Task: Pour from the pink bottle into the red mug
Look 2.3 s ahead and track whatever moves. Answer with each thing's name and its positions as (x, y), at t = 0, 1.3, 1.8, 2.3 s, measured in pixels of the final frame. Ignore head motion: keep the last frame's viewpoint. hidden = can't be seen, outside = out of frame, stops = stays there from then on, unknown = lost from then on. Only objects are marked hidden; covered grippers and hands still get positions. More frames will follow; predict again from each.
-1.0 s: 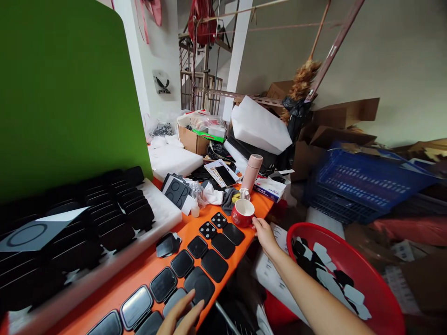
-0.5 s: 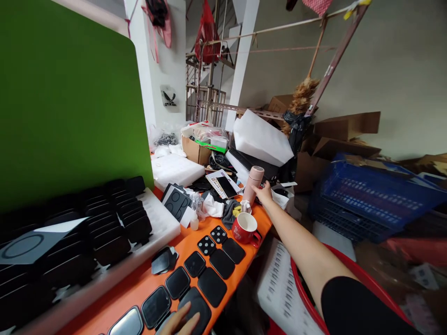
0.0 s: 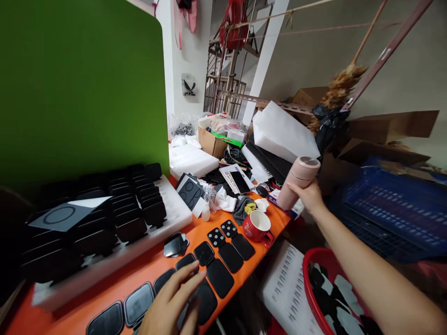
pink bottle: (295, 185) hidden outside outside
pink bottle cap: (305, 168) hidden outside outside

